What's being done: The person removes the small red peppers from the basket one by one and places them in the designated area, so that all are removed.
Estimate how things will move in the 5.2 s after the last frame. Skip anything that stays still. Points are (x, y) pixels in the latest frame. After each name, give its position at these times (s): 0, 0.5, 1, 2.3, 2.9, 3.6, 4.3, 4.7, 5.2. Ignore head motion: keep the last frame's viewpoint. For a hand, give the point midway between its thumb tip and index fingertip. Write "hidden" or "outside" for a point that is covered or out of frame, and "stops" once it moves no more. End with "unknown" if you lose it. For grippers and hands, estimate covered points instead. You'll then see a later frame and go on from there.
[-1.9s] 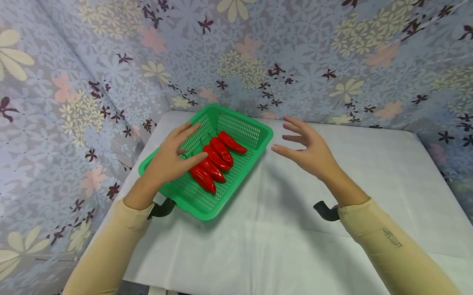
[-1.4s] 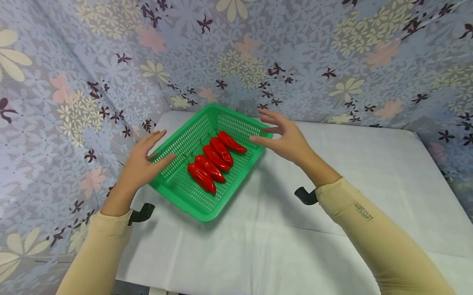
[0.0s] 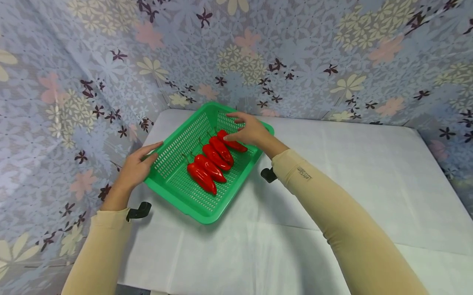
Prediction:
small red pepper: (233, 143) (233, 143) (233, 143) (225, 137) (225, 130) (244, 114) (307, 116) (333, 121) (347, 134)
right hand: (231, 127) (231, 129) (232, 124) (229, 136) (230, 129) (251, 113) (313, 115) (338, 118) (350, 130)

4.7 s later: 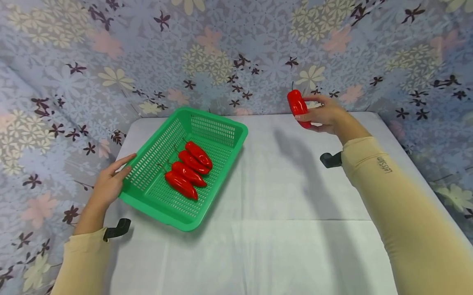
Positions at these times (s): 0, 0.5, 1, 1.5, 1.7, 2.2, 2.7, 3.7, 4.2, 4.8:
small red pepper: (299, 109) (313, 119) (311, 129) (309, 141) (307, 145) (302, 150) stops
right hand: (304, 106) (317, 116) (316, 129) (314, 140) (312, 143) (307, 150) (308, 148) (304, 129) (271, 124) (241, 119)

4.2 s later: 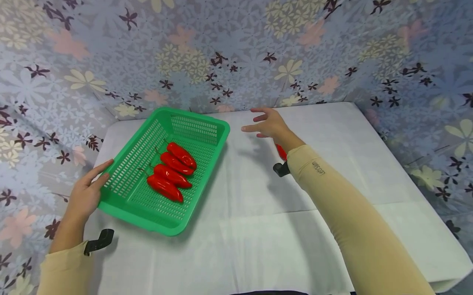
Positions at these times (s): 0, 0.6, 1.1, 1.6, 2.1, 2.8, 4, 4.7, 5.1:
small red pepper: (183, 155) (183, 155) (183, 155) (183, 155) (183, 155) (179, 151) (178, 149) (179, 136) (183, 128)
right hand: (252, 119) (221, 116) (202, 120) (185, 134) (178, 146) (183, 147) (182, 147) (184, 135) (190, 127)

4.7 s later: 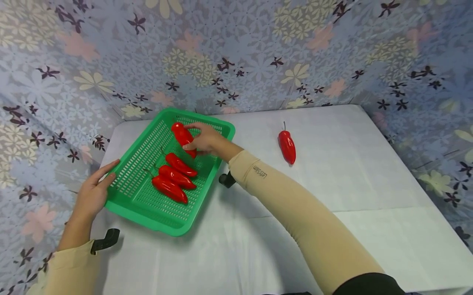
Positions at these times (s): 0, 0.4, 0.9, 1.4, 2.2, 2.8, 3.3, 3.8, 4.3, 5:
small red pepper: (185, 139) (190, 132) (213, 124) (246, 118) (297, 129) (303, 142) (305, 145) stops
right hand: (190, 138) (196, 130) (218, 123) (252, 117) (303, 127) (309, 140) (311, 143) (313, 144) (315, 139) (315, 129)

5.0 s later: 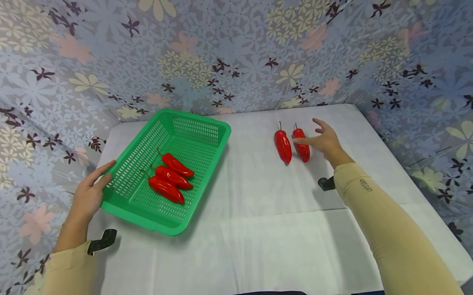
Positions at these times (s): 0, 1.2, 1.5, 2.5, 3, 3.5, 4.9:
small red pepper: (177, 166) (177, 166) (177, 166) (177, 166) (177, 166) (177, 166) (173, 157)
right hand: (310, 129) (265, 117) (244, 120) (191, 134) (182, 147) (182, 156) (182, 159)

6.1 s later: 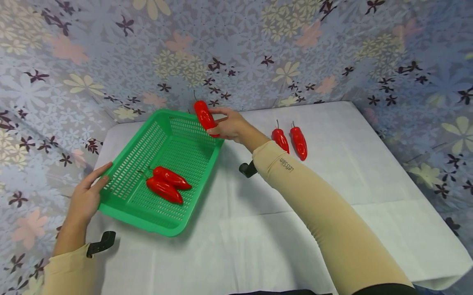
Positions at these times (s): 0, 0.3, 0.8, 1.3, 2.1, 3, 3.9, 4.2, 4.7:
small red pepper: (206, 118) (231, 112) (256, 120) (257, 136) (255, 144) stops
right hand: (214, 121) (239, 115) (263, 122) (264, 139) (260, 140) (245, 114) (197, 126) (185, 134) (169, 149)

